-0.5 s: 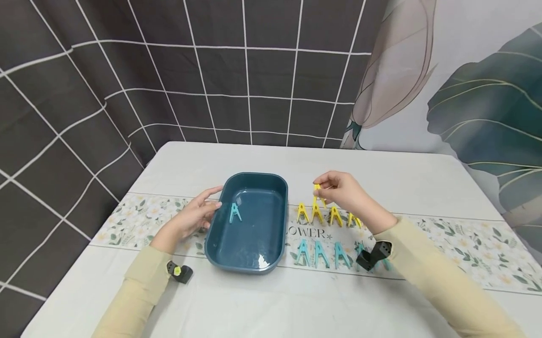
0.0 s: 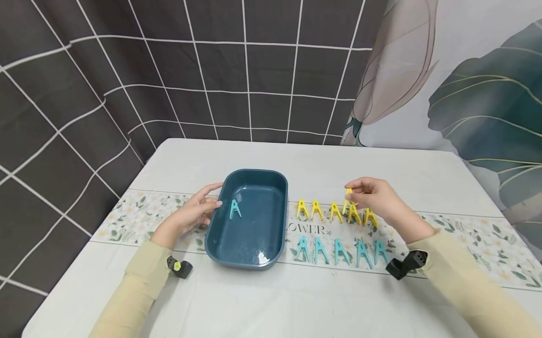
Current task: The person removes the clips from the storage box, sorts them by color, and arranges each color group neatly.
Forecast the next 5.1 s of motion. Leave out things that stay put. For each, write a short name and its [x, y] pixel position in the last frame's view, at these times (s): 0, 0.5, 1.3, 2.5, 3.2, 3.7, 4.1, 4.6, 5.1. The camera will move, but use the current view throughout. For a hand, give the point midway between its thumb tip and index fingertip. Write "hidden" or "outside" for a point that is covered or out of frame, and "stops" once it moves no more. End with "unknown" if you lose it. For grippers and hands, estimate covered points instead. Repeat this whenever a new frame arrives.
yellow clip: [349, 199] [376, 202] [390, 211] [388, 216] stops
right hand: [349, 192] [378, 193] [392, 203] [387, 200] [342, 197] [306, 199] [276, 201] [250, 188] [240, 183]

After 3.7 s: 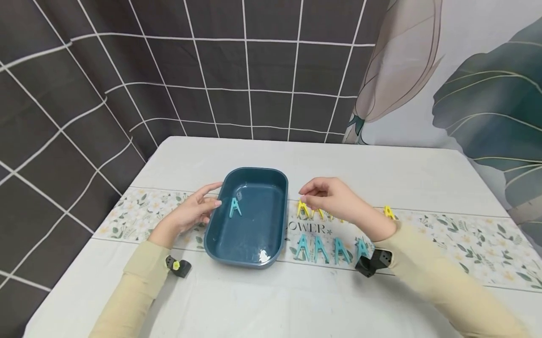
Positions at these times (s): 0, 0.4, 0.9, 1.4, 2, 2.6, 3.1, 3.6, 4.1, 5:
light blue clip: [235, 207] [235, 207] [235, 207] [235, 207] [235, 207] hidden hidden hidden [238, 212] [238, 192]
right hand: [306, 198] [275, 200] [249, 187] [240, 181] [236, 195] [233, 204] [229, 207] [228, 211] [232, 205] [236, 189]

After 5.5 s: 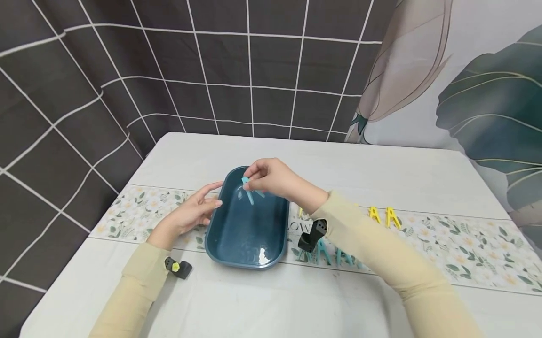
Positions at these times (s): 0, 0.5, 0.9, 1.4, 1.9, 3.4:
light blue clip: [250, 189] [271, 189] [297, 190] [322, 195] [358, 208] [404, 253]
right hand: [247, 183] [272, 182] [298, 183] [327, 190] [362, 201] [408, 247]

